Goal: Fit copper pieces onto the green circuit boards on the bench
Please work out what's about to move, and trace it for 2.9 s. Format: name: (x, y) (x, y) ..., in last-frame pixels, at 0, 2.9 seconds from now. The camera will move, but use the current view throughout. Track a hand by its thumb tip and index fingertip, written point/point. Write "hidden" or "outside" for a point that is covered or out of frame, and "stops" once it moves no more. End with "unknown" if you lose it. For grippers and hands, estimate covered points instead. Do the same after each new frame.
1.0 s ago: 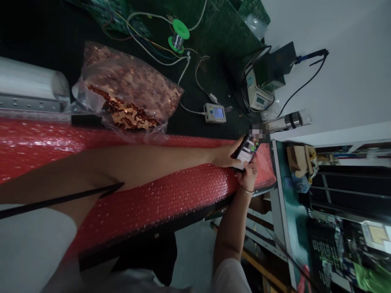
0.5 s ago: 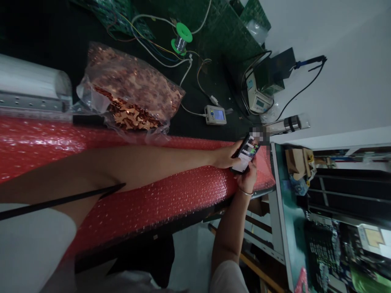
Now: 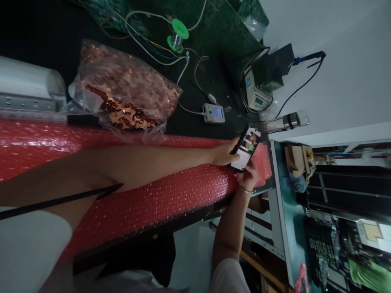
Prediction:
right hand: (245, 166)/(242, 158) (248, 161)/(247, 151)

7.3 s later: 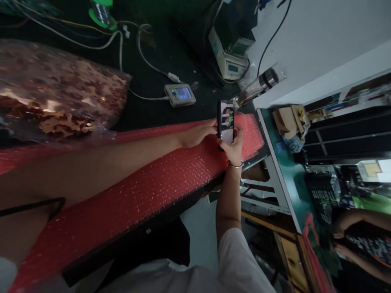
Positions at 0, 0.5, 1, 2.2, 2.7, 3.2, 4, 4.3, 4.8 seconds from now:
black smartphone: (227, 124) (247, 132) (248, 145) stops
green circuit board: hidden hidden hidden hidden hidden hidden (71, 225) (170, 191) (167, 186)
left hand: (215, 130)/(224, 122) (220, 128)/(221, 133) (25, 180)/(76, 154) unknown
right hand: (217, 139)/(232, 126) (242, 142)/(253, 136) (228, 157)/(235, 142) unknown

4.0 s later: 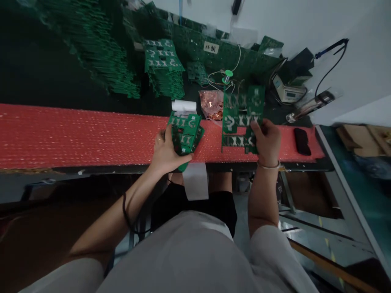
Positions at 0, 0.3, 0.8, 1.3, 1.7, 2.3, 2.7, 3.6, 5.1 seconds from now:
green circuit board: (243, 120) (244, 148) (243, 145) (243, 145) (243, 145) (242, 144) (242, 141) (239, 138) (239, 138)
green circuit board: (194, 140) (221, 145) (220, 146) (217, 147) (213, 147) (218, 140) stops
green circuit board: (185, 136) (203, 131) (201, 128) (195, 135) (191, 140) stops
green circuit board: (184, 131) (202, 126) (198, 122) (173, 131) (154, 138) (162, 138) (164, 138) (161, 139) (161, 139)
clear bag of copper pieces: (212, 105) (212, 105) (212, 105) (212, 105) (212, 105) (212, 105) (212, 105) (212, 96) (214, 96)
left hand: (192, 155)/(169, 124) (216, 145)/(195, 126) (213, 138)/(194, 124) unknown
right hand: (252, 122)/(250, 125) (254, 146)/(254, 145) (208, 156)/(210, 142) (211, 156)/(213, 143) (210, 146)/(207, 138) (234, 139)/(235, 133) (237, 134)/(239, 128) (218, 98)/(218, 93) (226, 148)/(226, 137)

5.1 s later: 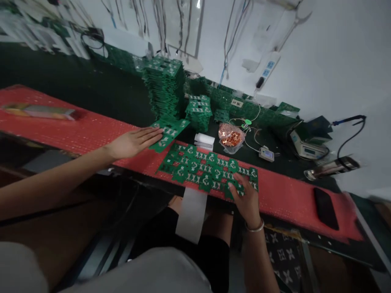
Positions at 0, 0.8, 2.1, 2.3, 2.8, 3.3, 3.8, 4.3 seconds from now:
green circuit board: (222, 174) (222, 174) (222, 174) (222, 174) (222, 174) (222, 174) (222, 174) (231, 174)
green circuit board: (200, 167) (200, 167) (200, 167) (200, 167) (200, 167) (200, 167) (200, 167) (209, 167)
green circuit board: (167, 133) (156, 153) stops
left hand: (148, 144)/(162, 138) (159, 160)/(144, 145) (178, 177)/(181, 160) (180, 180)/(181, 159) (175, 172)/(174, 153) (175, 181)/(173, 155) (179, 172)/(177, 154) (216, 194)/(225, 174)
right hand: (231, 185)/(234, 174) (256, 185)/(261, 184) (255, 186)/(260, 183) (255, 185)/(261, 182) (257, 185)/(260, 183) (258, 186)/(261, 183) (253, 184)/(259, 178) (248, 185)/(251, 176)

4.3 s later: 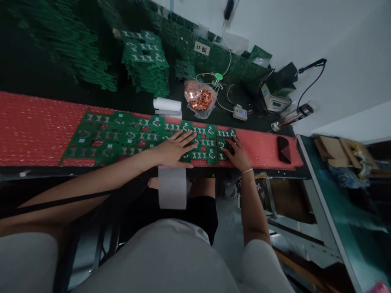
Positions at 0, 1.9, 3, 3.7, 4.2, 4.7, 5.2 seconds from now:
handful of copper pieces: hidden (202, 103) (167, 159) (175, 160) (187, 166) (197, 168) (198, 167)
small copper piece: hidden hidden hidden (188, 157) (198, 163) (226, 134) (225, 133)
left hand: (191, 166)/(199, 144) (167, 162)/(172, 173) (171, 148)/(176, 147) (191, 159)/(189, 158) (200, 163)/(198, 164) (202, 160)/(207, 162) (203, 158)/(207, 162)
right hand: (223, 149)/(225, 140) (196, 96)/(191, 89) (172, 161)/(166, 159) (192, 156)/(190, 153) (198, 166)/(196, 162) (226, 136)/(225, 134) (227, 135)/(223, 133)

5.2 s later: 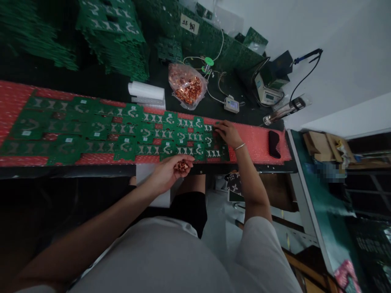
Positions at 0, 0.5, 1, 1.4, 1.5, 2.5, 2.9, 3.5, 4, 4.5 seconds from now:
handful of copper pieces: (181, 166) (180, 166) (178, 165) (175, 162) (175, 161) (175, 162) (174, 162) (183, 166) (182, 161) (184, 167)
small copper piece: hidden hidden hidden hidden hidden hidden hidden (185, 157) (195, 158) (214, 128)
left hand: (187, 157)/(192, 160) (185, 157)/(190, 160) (183, 155)/(189, 158) (177, 151)/(185, 152) (176, 151)/(184, 152) (175, 150)/(184, 153) (174, 149)/(184, 153) (182, 141)/(190, 156) (199, 159)/(195, 162) (193, 155)/(196, 157)
right hand: (216, 130)/(212, 127) (216, 130)/(212, 129) (215, 137)/(213, 127) (218, 135)/(214, 128) (218, 135)/(214, 129) (219, 144)/(217, 137) (217, 144)/(216, 137) (187, 156)/(186, 157) (195, 163)/(194, 158) (215, 129)/(214, 127)

